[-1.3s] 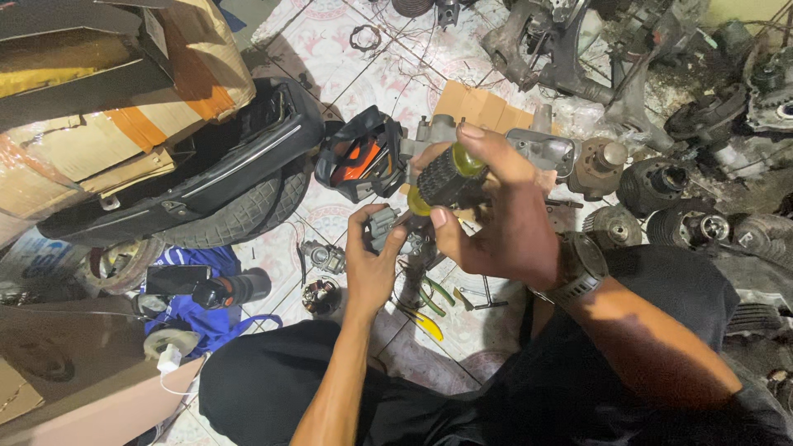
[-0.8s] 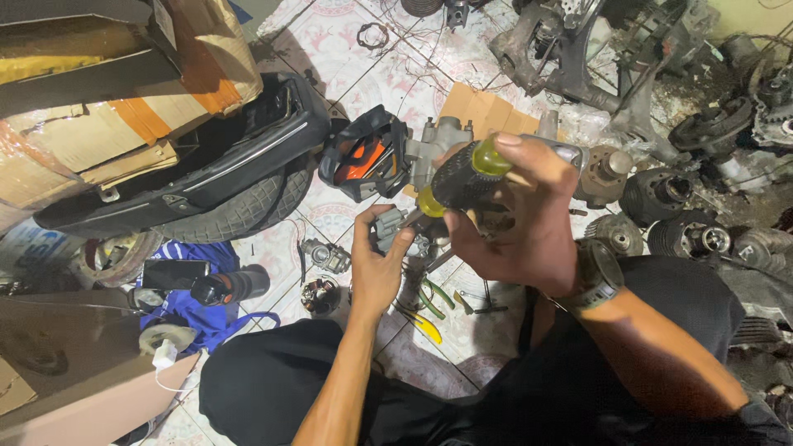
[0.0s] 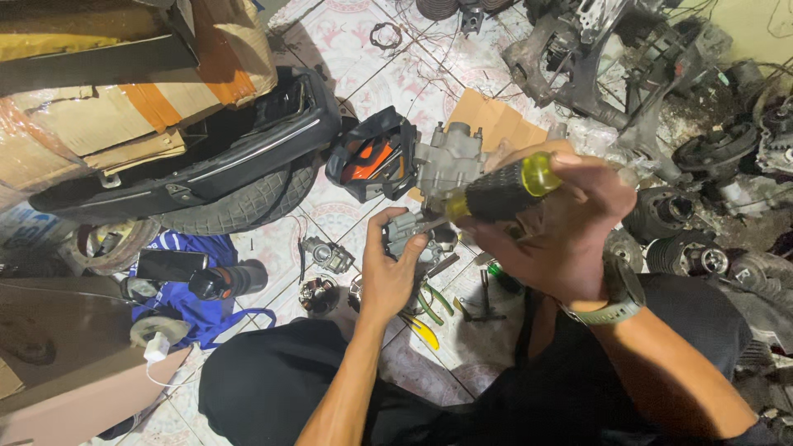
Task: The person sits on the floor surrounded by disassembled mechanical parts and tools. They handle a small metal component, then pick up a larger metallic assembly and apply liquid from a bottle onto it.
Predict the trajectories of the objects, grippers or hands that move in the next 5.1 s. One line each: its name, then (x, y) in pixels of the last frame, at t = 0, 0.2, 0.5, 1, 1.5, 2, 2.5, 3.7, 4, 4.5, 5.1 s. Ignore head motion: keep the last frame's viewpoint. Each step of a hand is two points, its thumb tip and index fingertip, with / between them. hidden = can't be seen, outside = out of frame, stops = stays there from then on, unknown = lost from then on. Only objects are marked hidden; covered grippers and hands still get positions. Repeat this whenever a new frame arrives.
black and yellow screwdriver: (496, 196) (495, 190) (495, 190) (487, 193) (489, 191) (487, 199) (493, 198) (498, 196) (492, 201) (503, 198) (510, 202)
right hand: (472, 221)/(573, 180) (485, 217)/(561, 170) (469, 216)/(574, 175) (471, 216)/(565, 182) (489, 214)/(563, 186) (483, 225)/(555, 183) (472, 221)/(569, 184) (492, 218)/(587, 182) (475, 222)/(581, 185) (479, 221)/(589, 197) (480, 217)/(601, 200)

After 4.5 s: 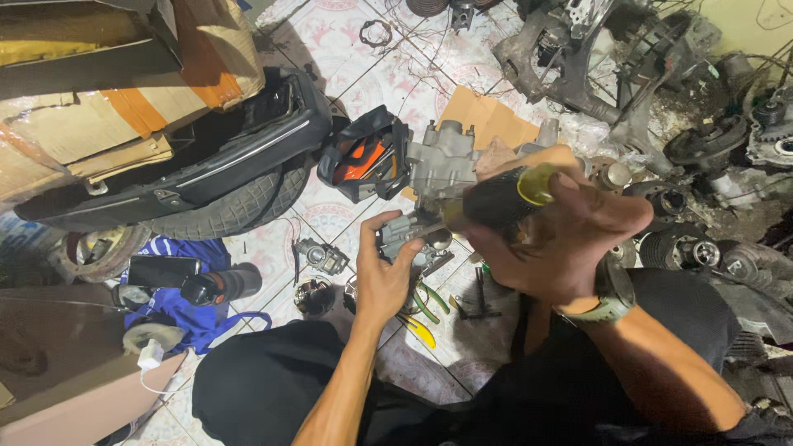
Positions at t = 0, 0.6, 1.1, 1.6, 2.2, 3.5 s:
right hand: (469, 225)/(578, 200) (470, 220)/(591, 204) (469, 217)/(577, 210) (472, 223)/(567, 180) (461, 227)/(582, 202) (461, 226)/(557, 191)

